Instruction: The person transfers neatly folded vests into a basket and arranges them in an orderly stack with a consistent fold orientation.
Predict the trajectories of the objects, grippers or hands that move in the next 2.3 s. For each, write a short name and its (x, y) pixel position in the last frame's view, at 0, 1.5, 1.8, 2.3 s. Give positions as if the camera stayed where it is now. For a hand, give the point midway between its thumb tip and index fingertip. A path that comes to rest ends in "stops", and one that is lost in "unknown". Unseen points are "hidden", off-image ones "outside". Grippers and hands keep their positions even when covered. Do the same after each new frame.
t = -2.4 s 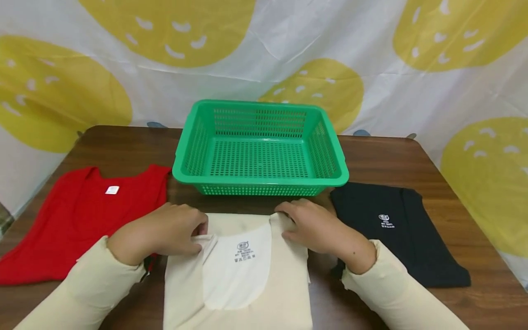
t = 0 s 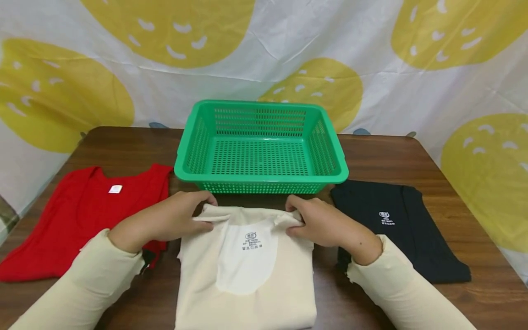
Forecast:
left hand: (215, 215) (219, 230) stops

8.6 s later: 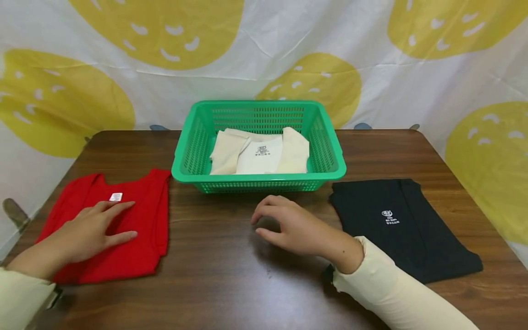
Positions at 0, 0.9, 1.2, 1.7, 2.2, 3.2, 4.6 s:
folded red vest: (106, 227) (106, 254) (107, 259) (116, 270) (126, 274) (174, 275) (240, 271)
left hand: (141, 217) (139, 237) (140, 242) (143, 256) (151, 264) (195, 269) (253, 262)
right hand: (252, 223) (250, 226) (249, 226) (250, 227) (251, 227) (253, 229) (265, 219)

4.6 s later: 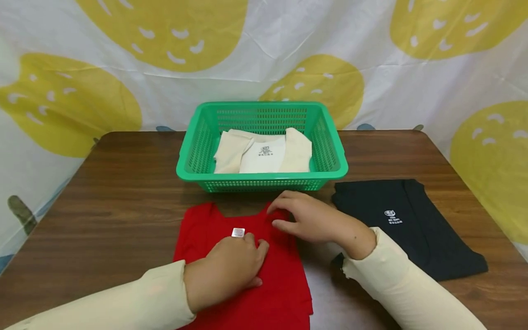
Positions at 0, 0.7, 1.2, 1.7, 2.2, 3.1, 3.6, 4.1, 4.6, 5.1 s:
folded red vest: (243, 269) (267, 265) stops
left hand: (255, 260) (280, 253) (276, 251) (237, 228) (224, 218) (226, 217) (225, 216) (225, 211) (226, 212) (230, 204)
right hand: (267, 217) (280, 212) (281, 209) (283, 212) (283, 213) (299, 213) (303, 212) (296, 212) (293, 211) (290, 215)

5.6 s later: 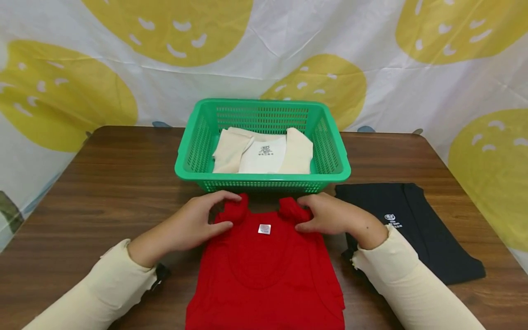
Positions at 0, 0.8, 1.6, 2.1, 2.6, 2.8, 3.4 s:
folded red vest: (266, 268) (266, 268) (265, 270) (265, 271) (265, 265) (265, 258) (261, 219)
left hand: (234, 209) (229, 225) (226, 232) (220, 239) (222, 237) (226, 232) (219, 192)
right hand: (291, 220) (290, 222) (290, 232) (294, 239) (295, 235) (291, 228) (294, 195)

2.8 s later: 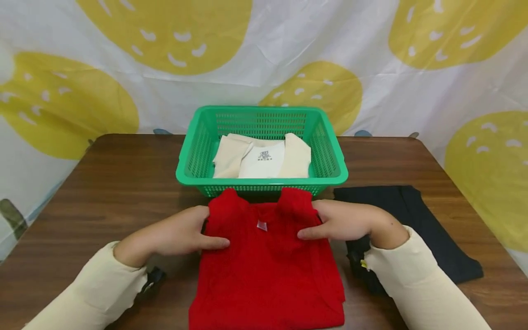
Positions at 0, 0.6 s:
folded red vest: (266, 260) (261, 222)
left hand: (227, 235) (220, 196)
right hand: (291, 230) (293, 198)

